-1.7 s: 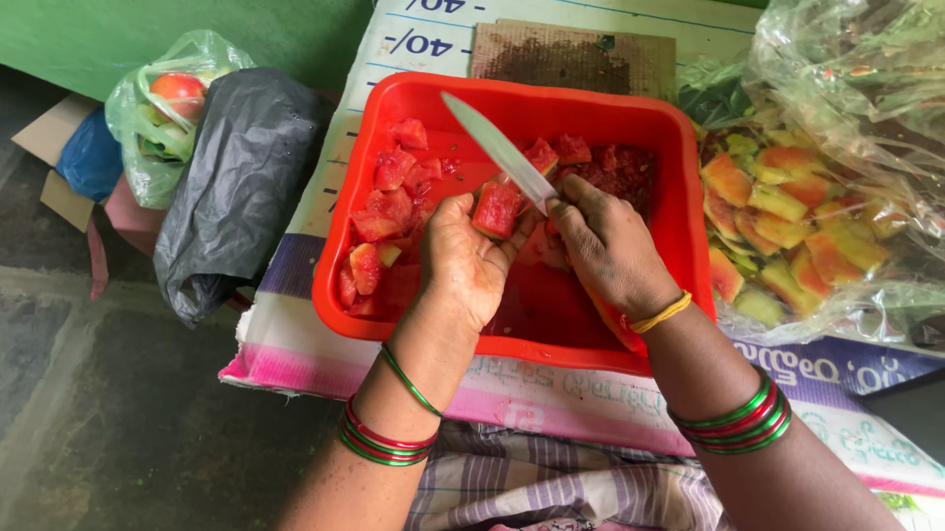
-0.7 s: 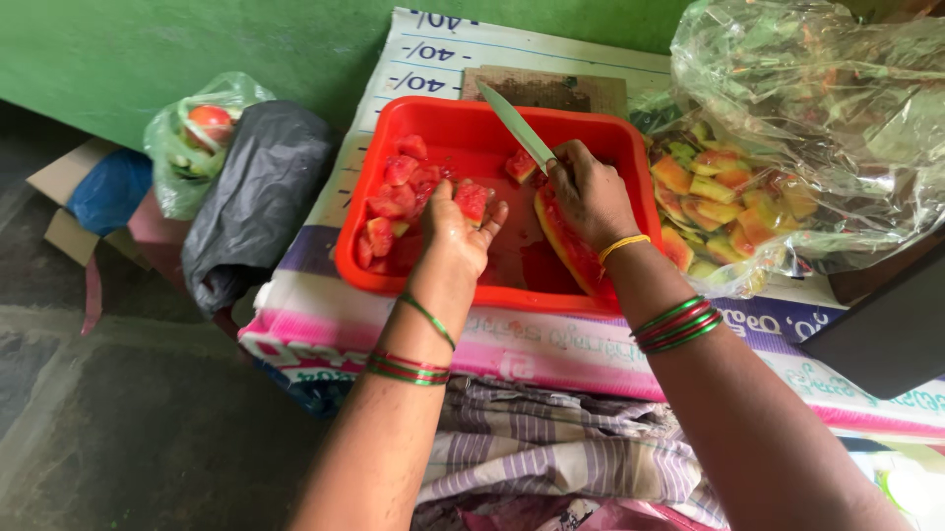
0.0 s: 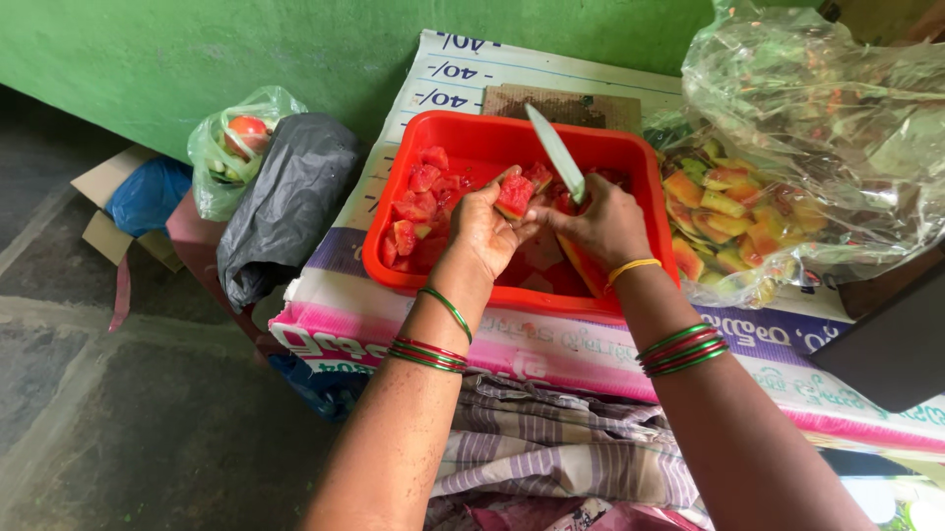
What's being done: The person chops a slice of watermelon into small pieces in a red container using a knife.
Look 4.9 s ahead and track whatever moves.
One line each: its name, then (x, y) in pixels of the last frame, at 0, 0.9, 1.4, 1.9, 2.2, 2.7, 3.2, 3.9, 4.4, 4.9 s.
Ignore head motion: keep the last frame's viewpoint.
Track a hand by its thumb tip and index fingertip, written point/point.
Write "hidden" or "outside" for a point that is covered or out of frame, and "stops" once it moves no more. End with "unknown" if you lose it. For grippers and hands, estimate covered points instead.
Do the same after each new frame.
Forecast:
kitchen knife: (564, 162) (549, 176) (550, 175) (548, 171) (549, 171) (553, 163) (554, 162) (551, 166) (546, 174) (543, 171)
small watermelon chunk with rind: (514, 196) (540, 198) (543, 198) (543, 195) (545, 196) (547, 189) (549, 188) (546, 192) (544, 197) (506, 195)
left hand: (494, 181)/(516, 170) (517, 182)/(541, 174) (520, 180)/(542, 179) (520, 183)/(542, 179) (523, 188)/(544, 175) (522, 180)/(544, 172) (523, 179)/(544, 174) (524, 179)/(542, 176) (524, 177)/(544, 178) (479, 168)/(507, 172)
right hand: (534, 216)/(579, 197) (524, 226)/(578, 216) (526, 225)/(571, 213) (522, 223)/(582, 204) (520, 222)/(582, 201) (524, 213)/(581, 209) (529, 211)/(577, 211) (526, 215)/(579, 214) (521, 218)/(573, 212) (544, 204)/(566, 212)

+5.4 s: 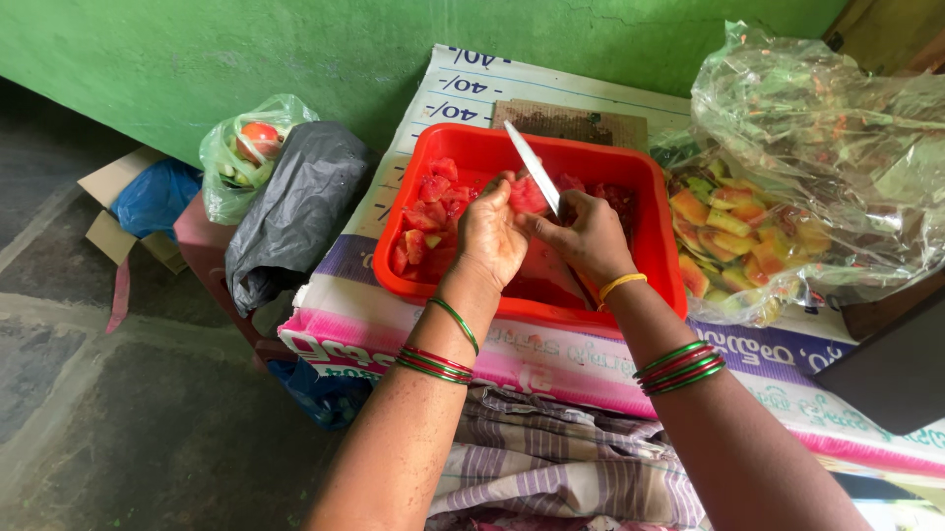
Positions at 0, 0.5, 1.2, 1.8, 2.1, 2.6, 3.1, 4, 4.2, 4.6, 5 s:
kitchen knife: (542, 180) (565, 179) (517, 204) (510, 208) (491, 223) (490, 227) (549, 177) (545, 184) stops
small watermelon chunk with rind: (527, 196) (506, 219) (500, 221) (498, 221) (493, 218) (493, 218) (516, 227) (432, 232) hidden hidden hidden
left hand: (496, 175)/(510, 171) (488, 195)/(520, 197) (467, 195)/(519, 188) (463, 198)/(510, 193) (426, 202)/(493, 201) (416, 193)/(486, 192) (522, 209)/(510, 195) (432, 232)/(432, 220) (423, 207)/(420, 199) (408, 232)/(414, 225) (423, 223)/(423, 215)
right hand: (529, 222)/(553, 216) (569, 212)/(577, 198) (542, 223)/(553, 236) (529, 233)/(542, 238) (517, 242)/(527, 234) (519, 237)/(538, 271) (569, 199)/(561, 236) stops

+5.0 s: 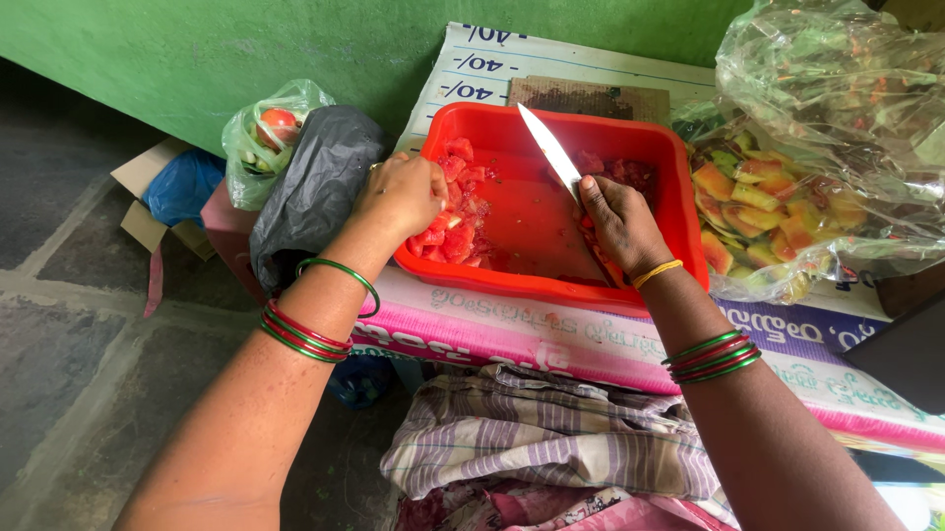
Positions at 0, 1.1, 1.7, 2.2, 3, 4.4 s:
kitchen knife: (561, 164) (609, 148) (621, 167) (668, 137) (643, 135) (604, 154)
small square watermelon chunk with rind: (565, 171) (565, 171) (565, 171) (565, 171) (572, 147) (549, 192)
left hand: (438, 205)/(439, 197) outside outside (574, 140)/(568, 127) (586, 171)/(575, 152) (525, 158)/(560, 175)
right hand: (584, 177)/(582, 214) (628, 166)/(619, 194) (621, 182)/(624, 195) (652, 170)/(670, 160) (639, 173)/(650, 167) (610, 184)/(603, 194)

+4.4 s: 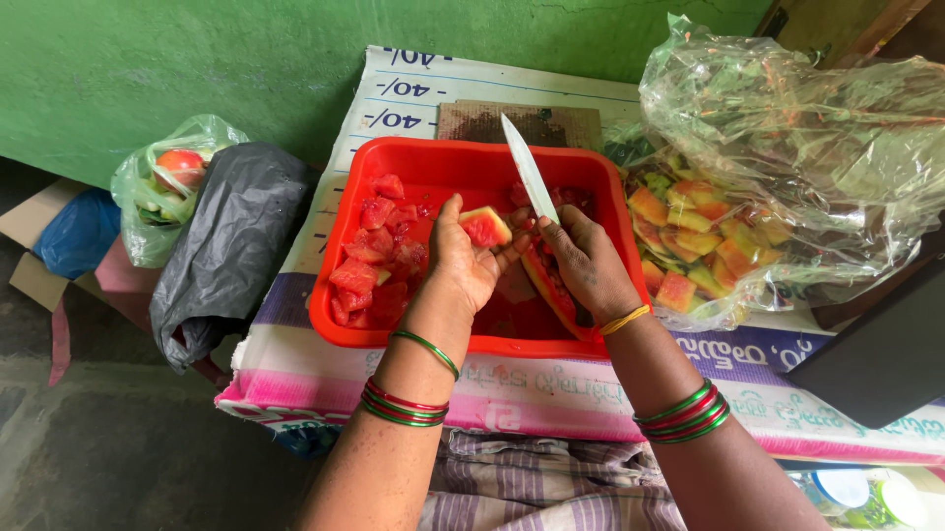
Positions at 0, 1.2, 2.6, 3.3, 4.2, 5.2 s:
kitchen knife: (536, 189) (530, 187) (470, 229) (464, 237) (530, 178) (538, 175)
small square watermelon chunk with rind: (484, 227) (474, 223) (464, 218) (464, 220) (482, 238) (313, 283)
left hand: (457, 193)/(495, 209) (454, 196)/(490, 196) (405, 196)/(476, 198) (400, 203)/(473, 198) (481, 204)/(476, 207) (347, 271)/(359, 258)
right hand: (544, 221)/(539, 228) (547, 214)/(540, 233) (492, 256)/(489, 260) (488, 265)/(502, 267) (543, 213)/(532, 242) (551, 205)/(541, 236)

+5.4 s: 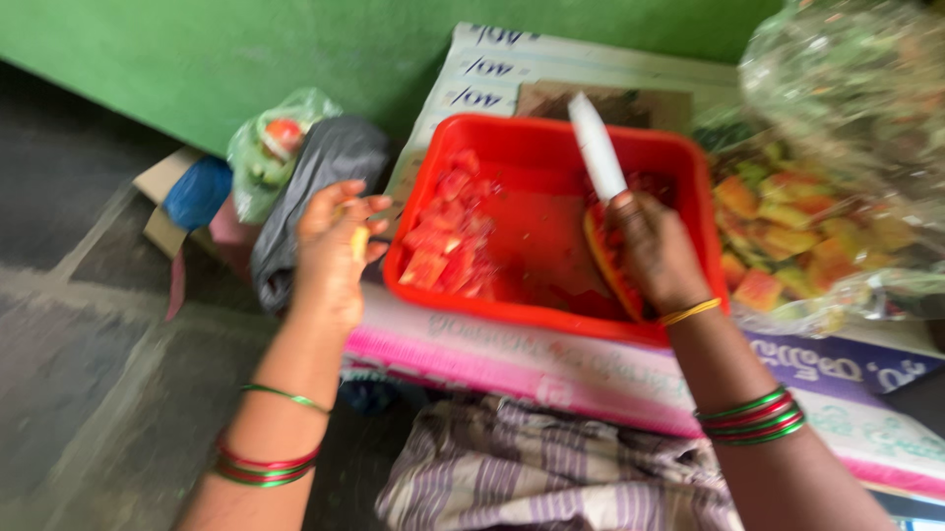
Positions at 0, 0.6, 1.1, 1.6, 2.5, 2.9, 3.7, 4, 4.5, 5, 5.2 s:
kitchen knife: (604, 165) (602, 189) (675, 162) (761, 129) (749, 115) (787, 116) (637, 263) (667, 258) (688, 251) (653, 244) (636, 239)
small square watermelon chunk with rind: (360, 243) outside hidden hidden hidden hidden hidden hidden hidden hidden hidden
long watermelon slice: (611, 260) (611, 260) (611, 260) (611, 260) (633, 291) (639, 278) (525, 126) (565, 154) (550, 221) (534, 228) (538, 224)
left hand: (362, 201)/(363, 189) outside outside (629, 86)/(627, 84) (620, 296)/(660, 283) (607, 293)/(643, 260) (557, 118)/(521, 118) (595, 168)/(567, 141) (568, 243)/(553, 204) (538, 268)/(520, 198) (533, 260)/(520, 196)
right hand: (629, 195)/(614, 218) (611, 222)/(620, 201) (608, 242)/(605, 217) (696, 196)/(741, 141) (710, 208)/(739, 146) (720, 203)/(758, 151) (671, 285)/(659, 255) (702, 291)/(688, 270) (738, 305)/(729, 269) (682, 282)/(673, 249) (666, 267)/(653, 236)

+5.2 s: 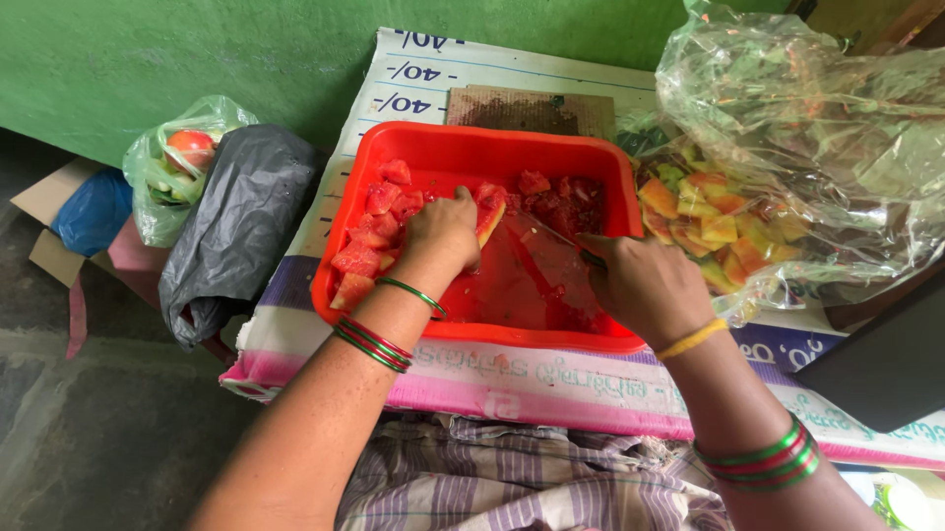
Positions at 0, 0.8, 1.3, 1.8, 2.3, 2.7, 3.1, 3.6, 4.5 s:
kitchen knife: (565, 242) (556, 222) (554, 237) (584, 207) (525, 232) (522, 236) stops
left hand: (469, 266)/(452, 202) (461, 249)/(451, 199) (456, 244)/(453, 228) (451, 243)/(452, 229) (448, 232)/(452, 226) (446, 227)/(448, 221) (447, 227)/(449, 223) (446, 220)/(449, 220) (440, 223)/(446, 226)
right hand: (594, 269)/(581, 238) (581, 251)/(579, 229) (580, 277)/(567, 245) (614, 248)/(608, 218) (555, 267)/(552, 233) (574, 273)/(550, 228) (553, 278)/(547, 238) (554, 260)/(549, 230) (563, 282)/(542, 241)

